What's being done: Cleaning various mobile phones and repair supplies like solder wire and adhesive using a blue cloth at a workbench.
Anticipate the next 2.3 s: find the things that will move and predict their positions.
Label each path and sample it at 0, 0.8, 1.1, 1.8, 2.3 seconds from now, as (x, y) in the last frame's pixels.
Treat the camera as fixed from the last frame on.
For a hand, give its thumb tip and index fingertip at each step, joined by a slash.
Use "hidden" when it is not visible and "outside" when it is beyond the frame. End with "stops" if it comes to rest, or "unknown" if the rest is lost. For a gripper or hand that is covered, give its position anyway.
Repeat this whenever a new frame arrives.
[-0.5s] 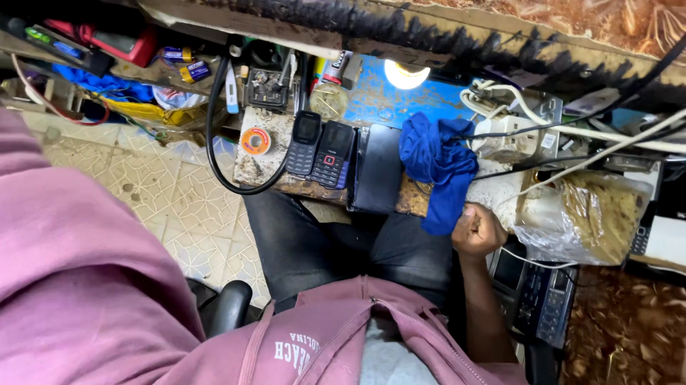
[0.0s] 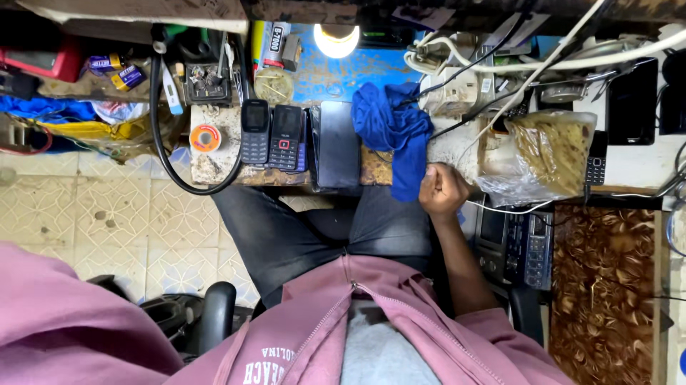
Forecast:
blue-edged Tecno smartphone: hidden (225, 218) (262, 213) (253, 232) (254, 236)
right hand: (433, 166)/(427, 168) (445, 203)/(437, 201) (509, 221)/(501, 216) (596, 201)/(603, 201) (590, 196)/(595, 188)

